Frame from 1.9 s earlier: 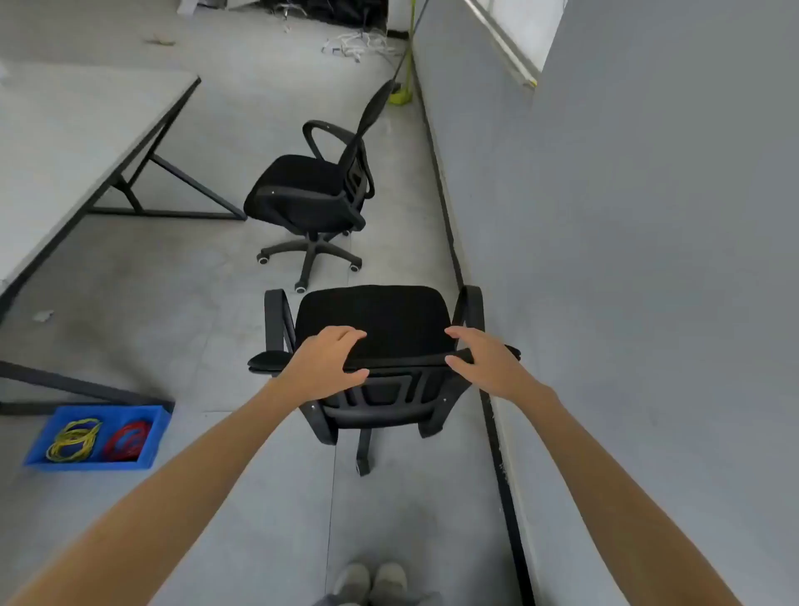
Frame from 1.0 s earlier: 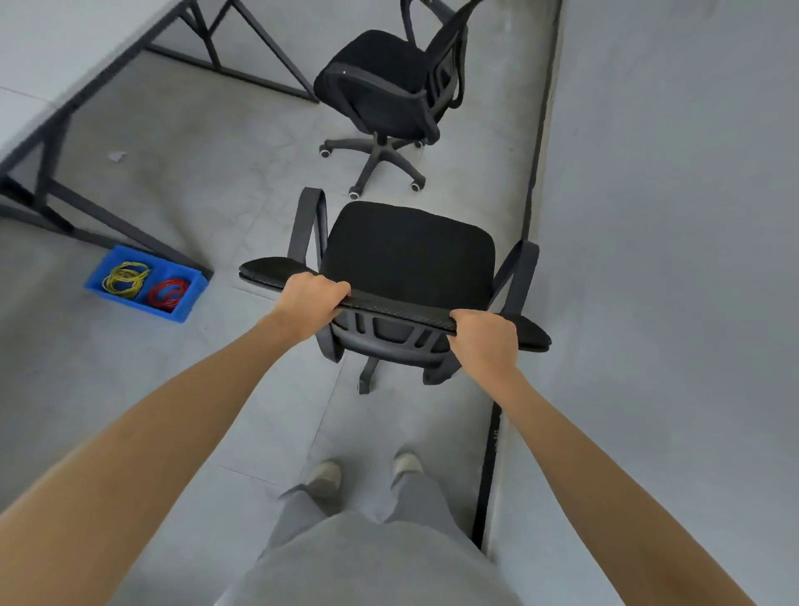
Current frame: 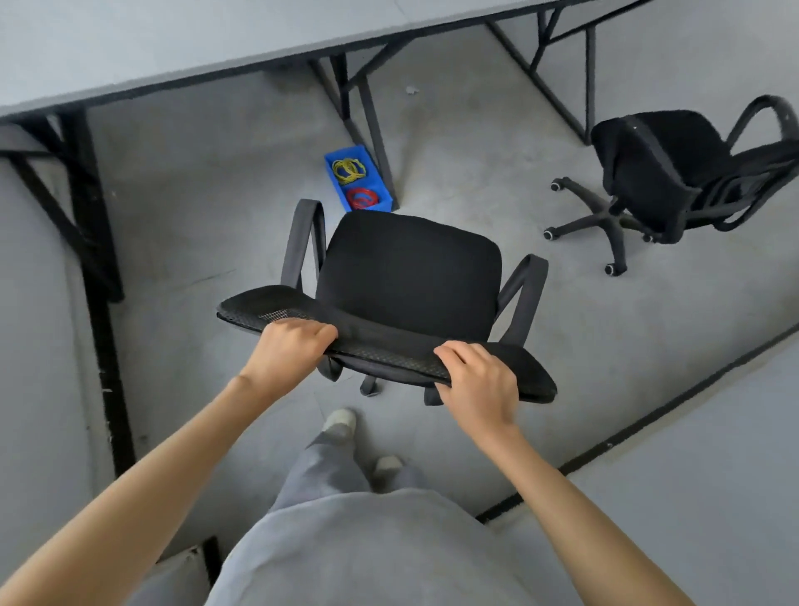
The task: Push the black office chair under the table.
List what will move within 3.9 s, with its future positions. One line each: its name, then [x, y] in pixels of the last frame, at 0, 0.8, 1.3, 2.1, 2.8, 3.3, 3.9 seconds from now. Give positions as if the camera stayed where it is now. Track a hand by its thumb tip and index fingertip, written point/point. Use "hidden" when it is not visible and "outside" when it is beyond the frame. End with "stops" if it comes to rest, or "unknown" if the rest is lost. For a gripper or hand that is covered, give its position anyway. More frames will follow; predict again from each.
black office chair with black base: [399, 300] [296, 280] [244, 235] [219, 201] [220, 201] [253, 169] [253, 169]
left hand: [293, 354]/[307, 351] [218, 316]/[194, 324] [108, 216]/[87, 216] [75, 91]/[59, 104] [83, 69]/[90, 70] [194, 48]/[210, 51] [354, 157]/[366, 166]
right hand: [446, 399]/[441, 362] [321, 284]/[338, 272] [197, 187]/[227, 186] [142, 52]/[171, 66] [155, 61]/[167, 59] [282, 78]/[291, 70] [336, 291]/[354, 278]

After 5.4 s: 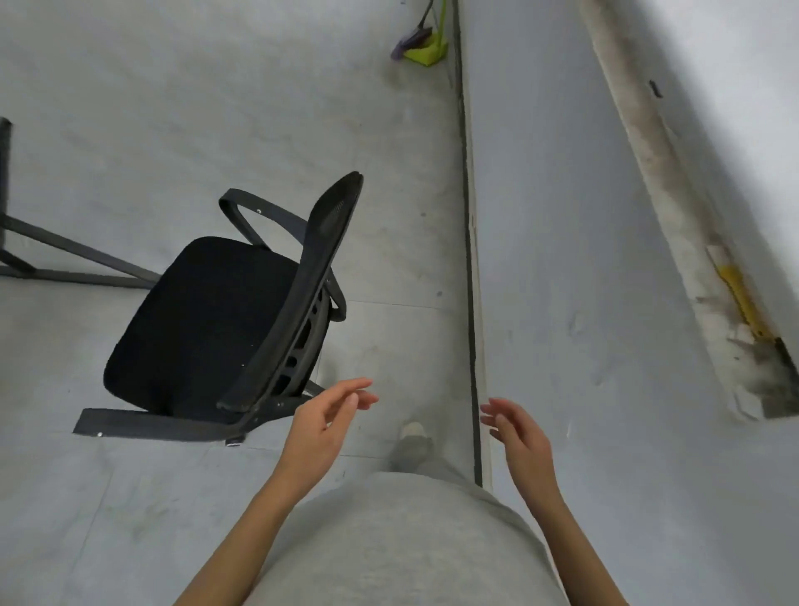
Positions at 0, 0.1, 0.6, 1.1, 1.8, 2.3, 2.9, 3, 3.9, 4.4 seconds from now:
black office chair with black base: [237, 325] [237, 325] [252, 344] [247, 335] [208, 325] [176, 334] [73, 366] [54, 370] outside outside
left hand: [356, 394]/[376, 381] [343, 358]/[358, 344] [315, 333]/[298, 319] [290, 319]/[291, 322] [273, 351]/[260, 332] [241, 292]/[216, 295] [65, 355]/[37, 370] [28, 374]/outside outside outside
right hand: [499, 417]/[484, 404] [489, 329]/[474, 320] [357, 244]/[332, 219] [351, 247]/[328, 241] [288, 222]/[272, 217] [235, 205]/[219, 199] [108, 263]/[93, 258] [86, 275]/[71, 268] outside outside

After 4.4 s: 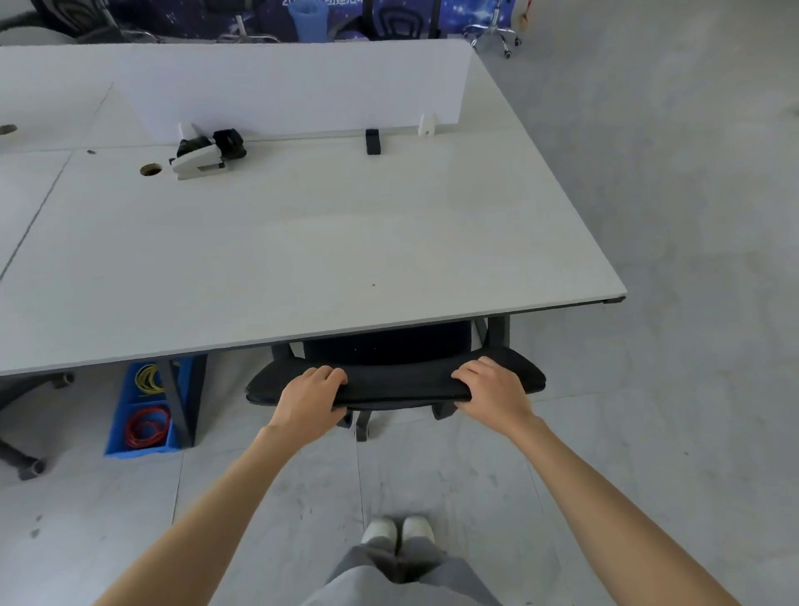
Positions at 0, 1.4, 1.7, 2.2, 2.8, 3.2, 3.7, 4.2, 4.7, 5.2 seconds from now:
black office chair with black base: [393, 372] [376, 370] stops
left hand: [346, 397]/[346, 377] [766, 352]/[792, 351] [733, 275]/[745, 272] [797, 142]/outside [707, 77]/[703, 75] [660, 20]/[665, 10] outside outside outside outside
right hand: [454, 402]/[455, 377] outside outside outside [748, 54]/[745, 45] [700, 36]/[696, 30] outside outside outside outside

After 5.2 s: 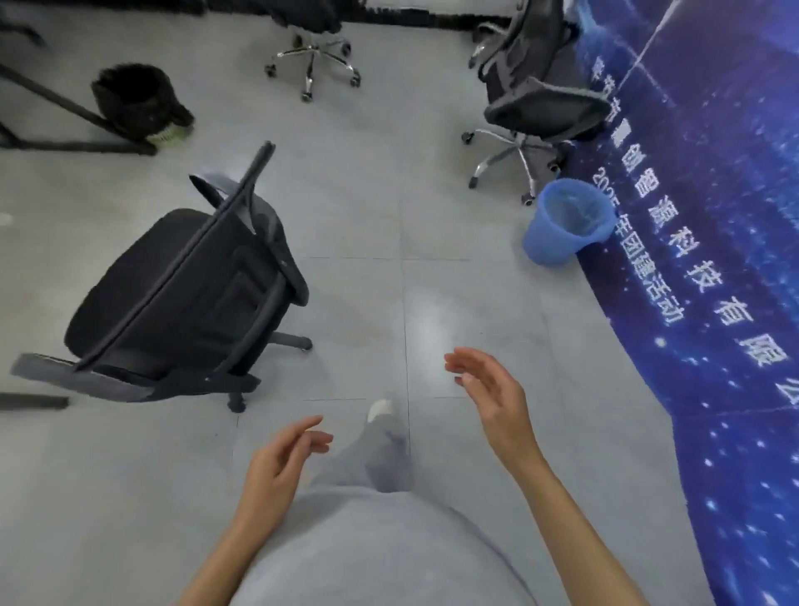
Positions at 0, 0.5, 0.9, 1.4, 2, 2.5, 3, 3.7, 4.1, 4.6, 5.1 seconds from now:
black office chair with black base: [187, 294] [187, 294] [198, 292] [202, 286] [151, 248] [69, 252] [11, 257] [5, 263] [3, 231] stops
left hand: [306, 435]/[331, 419] [227, 257]/[215, 240] [195, 279]/[167, 279] [221, 253]/[201, 248] [127, 165]/[109, 167] [13, 125]/[1, 129] outside outside outside [49, 27]/[53, 12] outside
right hand: [463, 378]/[450, 357] [333, 204]/[311, 188] [242, 208]/[226, 205] [262, 157]/[241, 160] [161, 102]/[149, 102] [29, 64]/[17, 69] outside outside outside [152, 51]/[143, 39] [275, 13]/[269, 3]

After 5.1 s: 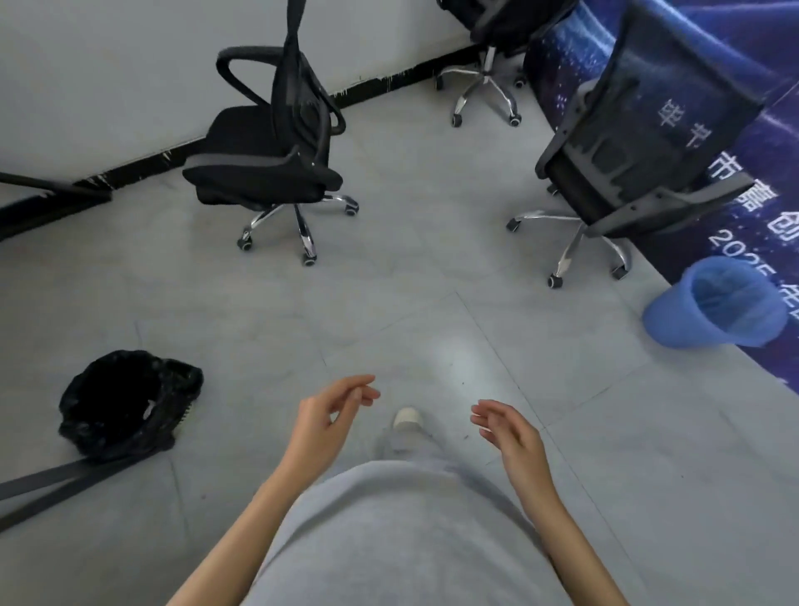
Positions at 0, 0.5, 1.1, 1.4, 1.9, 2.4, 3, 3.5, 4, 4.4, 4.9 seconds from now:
black office chair with chrome base: [268, 147] [268, 147] [268, 147] [268, 147] [271, 168] [276, 193] [260, 194] [198, 217] [129, 241] [85, 260] [77, 266]
left hand: [359, 390]/[377, 381] [389, 208]/[404, 196] outside [445, 6]/outside outside [322, 24]/[312, 14] outside [202, 18]/[193, 9] [96, 47]/[78, 34] outside outside
right hand: [489, 417]/[475, 409] [506, 147]/[495, 144] [548, 46]/[541, 41] outside outside outside outside outside [45, 10]/[38, 8] outside outside

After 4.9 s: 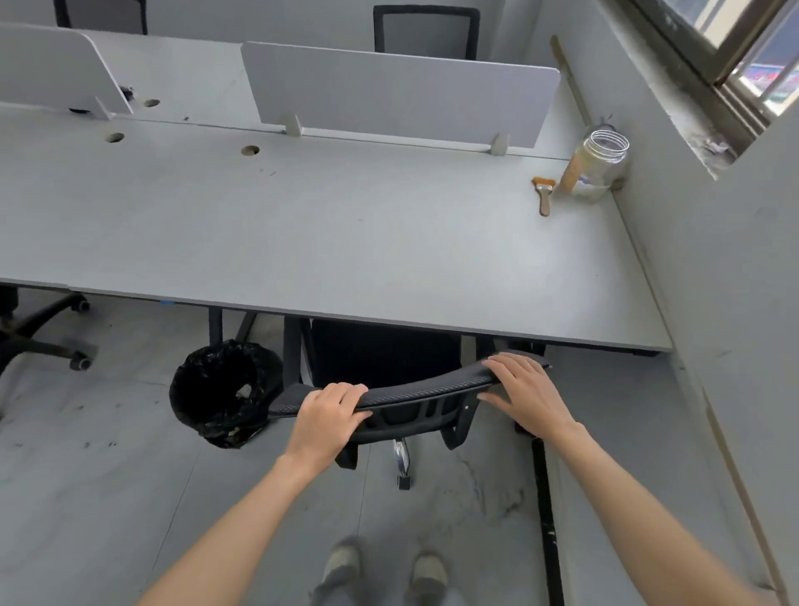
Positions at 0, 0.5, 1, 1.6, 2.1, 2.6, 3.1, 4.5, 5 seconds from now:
black office chair with black base: [27, 327] [27, 327] [27, 327] [27, 327] [27, 327] [27, 327] [27, 327] [27, 327] outside
black office chair with chrome base: [393, 387] [383, 395] [382, 411] [382, 411] [401, 373] stops
left hand: [364, 425]/[361, 401] [310, 413]/[310, 399] [313, 450]/[312, 437] [310, 448]/[309, 436] [185, 541]/[197, 523] outside outside outside outside
right hand: [479, 393]/[487, 365] [441, 421]/[456, 418] [451, 452]/[463, 440] [447, 454]/[459, 444] [360, 543]/[349, 517] [83, 566]/[55, 582] outside outside outside

